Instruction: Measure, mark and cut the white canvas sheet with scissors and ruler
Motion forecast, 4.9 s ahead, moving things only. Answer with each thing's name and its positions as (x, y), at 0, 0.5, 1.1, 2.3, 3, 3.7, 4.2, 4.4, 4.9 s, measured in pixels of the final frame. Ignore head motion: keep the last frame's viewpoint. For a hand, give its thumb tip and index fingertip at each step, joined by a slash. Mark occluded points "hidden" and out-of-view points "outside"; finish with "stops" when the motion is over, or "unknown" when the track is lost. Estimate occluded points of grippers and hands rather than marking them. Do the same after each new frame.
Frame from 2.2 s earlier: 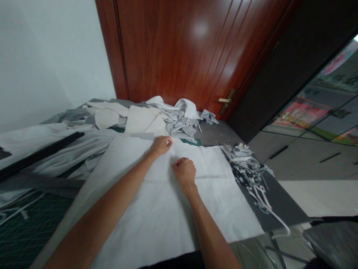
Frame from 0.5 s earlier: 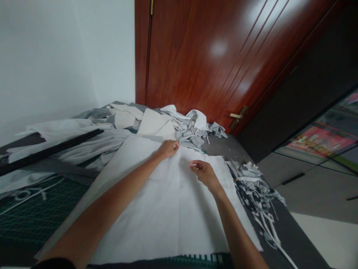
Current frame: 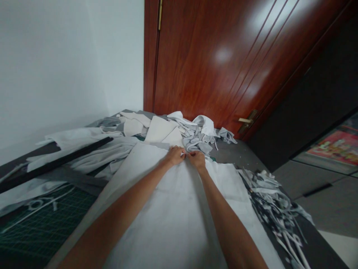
small pink tailor's chalk: (188, 154) (188, 155) (188, 159) (192, 176) (192, 190) (192, 205) (193, 216) (194, 222) (197, 250)
right hand: (188, 155)/(188, 155) (188, 156)/(188, 155) (188, 161)/(188, 160) (191, 179)/(190, 177) (191, 192)/(189, 191) (192, 206)/(190, 202) (192, 216)/(189, 215) (193, 222)/(189, 220) (195, 250)/(190, 248)

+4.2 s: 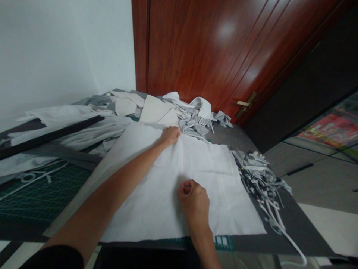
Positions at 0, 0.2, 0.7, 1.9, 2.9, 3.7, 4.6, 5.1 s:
black tailor's scissors: (250, 179) (250, 179) (250, 179) (250, 179) (250, 179) (249, 176) (250, 169) (284, 166)
small pink tailor's chalk: (186, 189) (187, 193) (189, 215) (244, 158) hidden hidden hidden hidden
right hand: (185, 189)/(182, 188) (186, 193)/(182, 192) (187, 215)/(182, 213) (243, 157)/(245, 158) (251, 173)/(250, 174) (250, 181)/(257, 179) (253, 178)/(264, 169) (292, 176)/(305, 167)

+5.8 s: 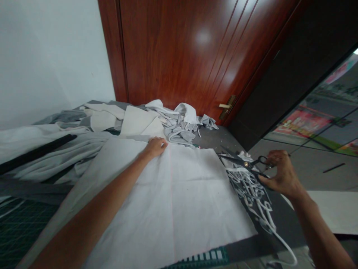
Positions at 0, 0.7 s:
black tailor's scissors: (248, 166) (263, 175)
right hand: (256, 171)/(266, 160) (260, 183)/(271, 175)

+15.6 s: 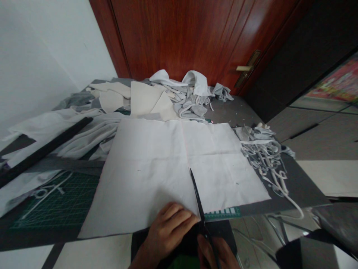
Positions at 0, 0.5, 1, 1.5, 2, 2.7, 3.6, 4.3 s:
left hand: (192, 226)/(198, 221) (193, 226)/(198, 221) (193, 228)/(197, 223) (191, 228)/(197, 223) (190, 228)/(197, 224) (190, 228)/(198, 224) (188, 228)/(195, 226) (190, 234)/(195, 230)

